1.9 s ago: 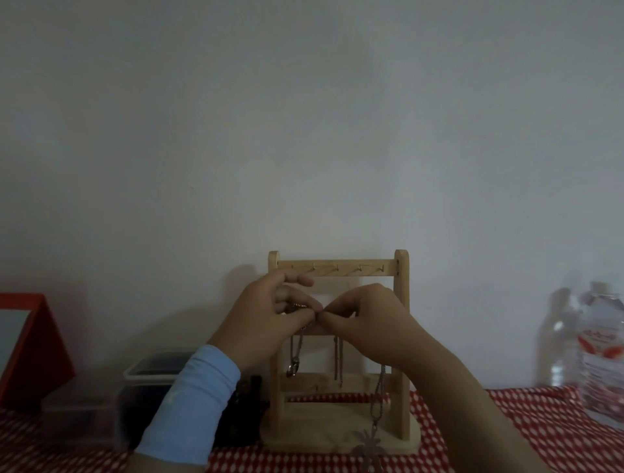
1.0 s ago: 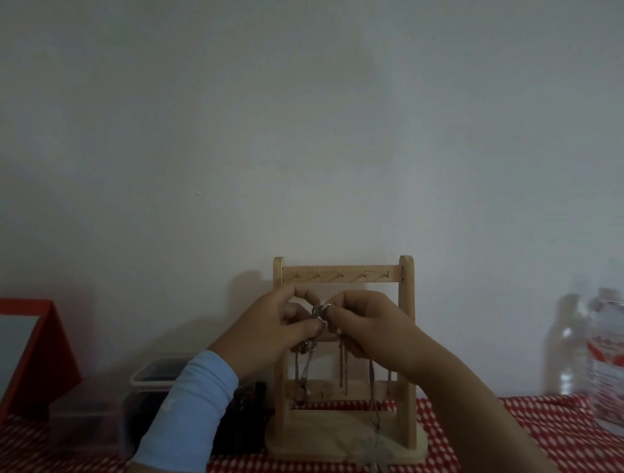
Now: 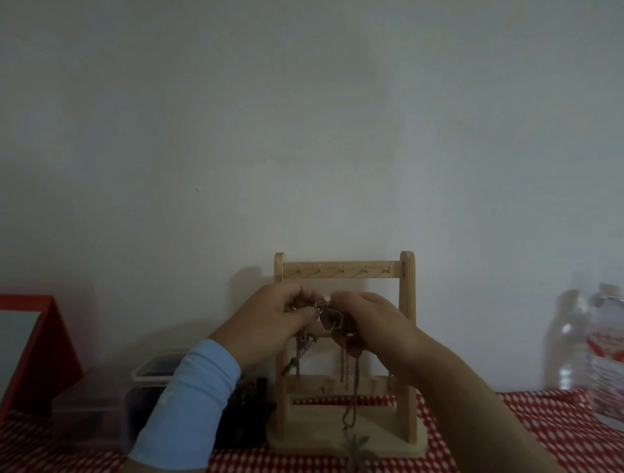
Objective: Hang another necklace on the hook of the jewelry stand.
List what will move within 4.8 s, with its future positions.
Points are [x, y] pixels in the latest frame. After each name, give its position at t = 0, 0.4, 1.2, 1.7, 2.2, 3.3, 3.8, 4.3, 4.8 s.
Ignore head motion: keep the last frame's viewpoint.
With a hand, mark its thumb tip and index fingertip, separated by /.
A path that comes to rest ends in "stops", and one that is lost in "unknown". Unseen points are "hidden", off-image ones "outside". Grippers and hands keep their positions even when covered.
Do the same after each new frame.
tangled silver necklaces with leaf and ring pendants: [324, 327] [322, 322] [323, 340] [317, 368] [291, 410] [308, 392] [314, 386] [311, 373] [309, 361]
left hand: [315, 306]/[327, 301] [311, 287]/[318, 302] [305, 273]/[301, 293] [302, 274]/[335, 282] [287, 267]/[311, 266] [313, 361]/[329, 347] [296, 329]/[298, 349] [301, 317]/[302, 338] [292, 319]/[297, 336]
right hand: [330, 292]/[320, 322] [329, 314]/[330, 326] [353, 347]/[329, 341] [346, 367]/[319, 367] [327, 420]/[274, 383] [314, 372]/[293, 384] [310, 361]/[320, 357] [312, 344]/[309, 340] [317, 322]/[318, 330]

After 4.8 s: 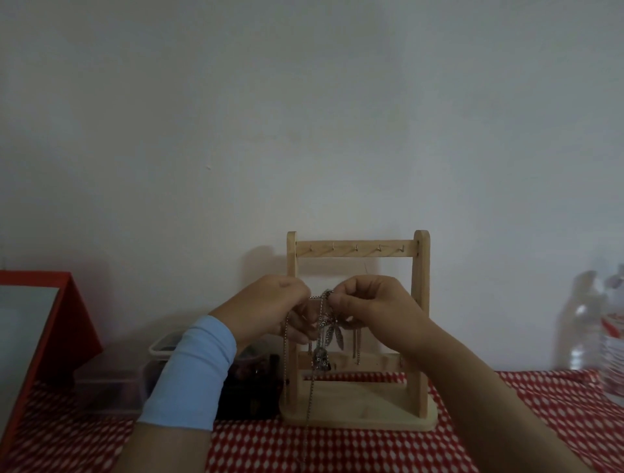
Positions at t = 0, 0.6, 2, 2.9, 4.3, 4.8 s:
tangled silver necklaces with leaf and ring pendants: [324, 336] [312, 324] [323, 328] [332, 318] [329, 317] [326, 317]
left hand: [306, 296]/[312, 312] [306, 275]/[309, 290] [307, 268]/[311, 291] [300, 253]/[309, 268] [332, 303]/[312, 289] [321, 297]/[316, 284]
right hand: [332, 299]/[332, 307] [330, 297]/[335, 326] [338, 300]/[329, 295] [336, 296]/[325, 303] [343, 293]/[329, 297] [338, 319]/[331, 320]

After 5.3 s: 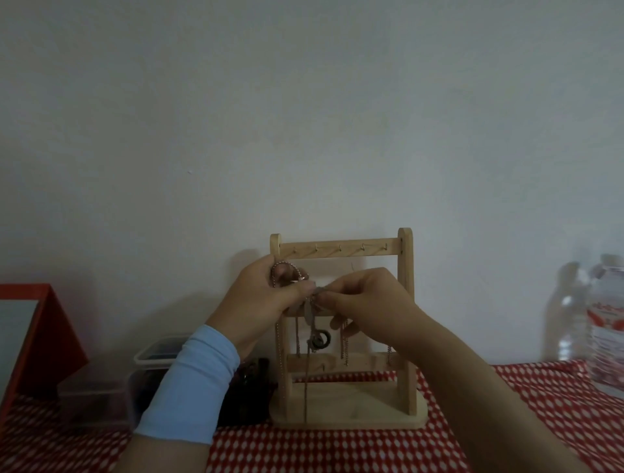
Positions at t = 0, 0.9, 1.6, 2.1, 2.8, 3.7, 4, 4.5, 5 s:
tangled silver necklaces with leaf and ring pendants: [312, 314] [291, 314] [313, 313] [321, 326] [334, 337] [338, 328] [327, 329] [310, 359] [332, 389]
left hand: [311, 286]/[304, 276] [297, 273]/[271, 278] [304, 284]/[302, 282] [299, 271]/[303, 280] [309, 310]/[311, 298] [309, 300]/[313, 316] [302, 284]/[317, 291] [317, 312]/[324, 320] [303, 326]/[307, 342]
right hand: [319, 293]/[315, 302] [305, 298]/[317, 288] [320, 289]/[320, 295] [316, 311]/[331, 308] [330, 275]/[329, 286] [336, 261]/[329, 274] [342, 283]/[320, 296] [333, 294]/[315, 321] [322, 327]/[323, 339]

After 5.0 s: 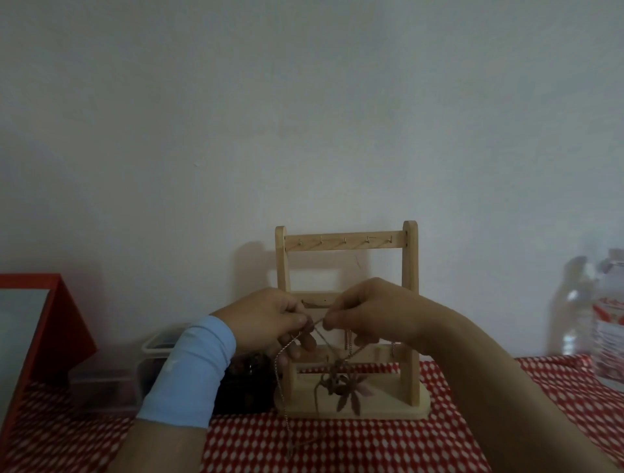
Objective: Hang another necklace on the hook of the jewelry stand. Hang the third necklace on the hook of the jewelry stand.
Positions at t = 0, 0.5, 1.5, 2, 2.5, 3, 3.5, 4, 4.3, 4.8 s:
tangled silver necklaces with leaf and ring pendants: [336, 378] [304, 369] [333, 412] [329, 418] [295, 462] [306, 458] [311, 467] [303, 445] [320, 451] [305, 451]
left hand: [307, 317]/[311, 332] [299, 292]/[297, 307] [285, 241]/[297, 241] [229, 267]/[216, 282] [231, 412]/[226, 423] outside/[298, 448] [316, 435]/outside [316, 456]/[330, 443] [306, 429]/[325, 435] [299, 407]/[317, 433]
right hand: [327, 318]/[328, 329] [343, 276]/[353, 308] [324, 351]/[312, 352] [311, 412]/[317, 429] [299, 455]/[277, 428] [316, 469]/[302, 443] [358, 435]/[337, 435] [322, 431]/[317, 425] [340, 404]/[331, 410] [321, 438]/[311, 431]

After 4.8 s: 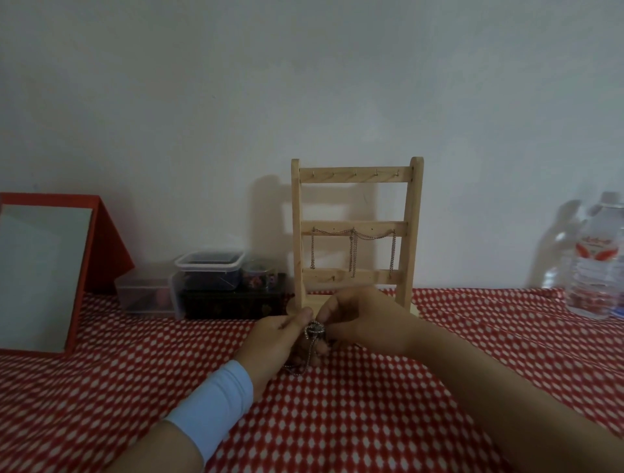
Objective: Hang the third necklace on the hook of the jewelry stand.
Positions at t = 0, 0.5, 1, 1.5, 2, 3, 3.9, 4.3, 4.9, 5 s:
tangled silver necklaces with leaf and ring pendants: [314, 337] [336, 337] [335, 340] [323, 335] [328, 336] [339, 350] [327, 331] [314, 347] [282, 373] [284, 374]
left hand: [310, 306]/[323, 327] [324, 326]/[324, 309] [327, 337]/[334, 323] [317, 324]/[319, 306] [317, 327]/[327, 316] [331, 328]/[339, 329] [308, 324]/[321, 312] [309, 337]/[325, 331] [279, 352]/[300, 358] [280, 354]/[299, 352]
right hand: [327, 329]/[319, 324] [332, 317]/[319, 312] [349, 323]/[333, 313] [326, 323]/[326, 329] [331, 321]/[327, 334] [331, 335]/[338, 343] [353, 273]/[354, 290] [356, 310]/[354, 314] [328, 342]/[322, 344] [327, 339]/[324, 340]

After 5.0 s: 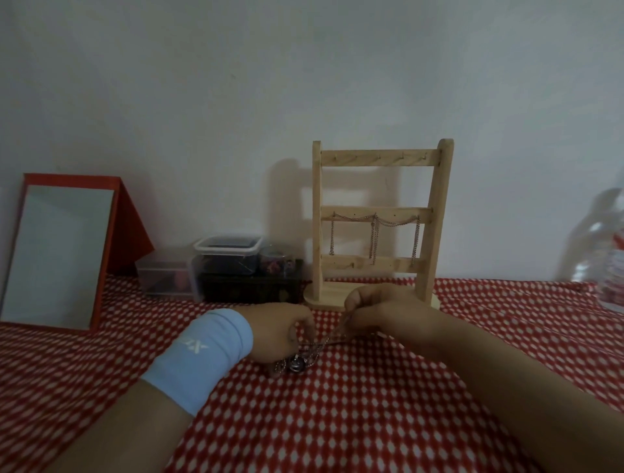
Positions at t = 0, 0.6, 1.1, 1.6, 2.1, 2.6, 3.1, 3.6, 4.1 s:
tangled silver necklaces with leaf and ring pendants: [304, 359] [327, 349] [352, 344] [341, 331] [345, 336] [342, 343] [337, 335] [338, 340] [320, 332]
left hand: [299, 339]/[318, 338] [328, 347]/[331, 341] [351, 342]/[353, 341] [318, 290]/[318, 305] [311, 251]/[312, 270] [297, 231]/[325, 242] [242, 235]/[242, 256] [217, 291]/[225, 296] [205, 285]/[202, 277]
right hand: [347, 325]/[345, 326] [354, 324]/[350, 326] [361, 323]/[354, 328] [371, 323]/[362, 330] [364, 322]/[356, 326] [360, 331]/[347, 334] [349, 340]/[332, 318] [348, 339]/[351, 324] [325, 307]/[328, 314]

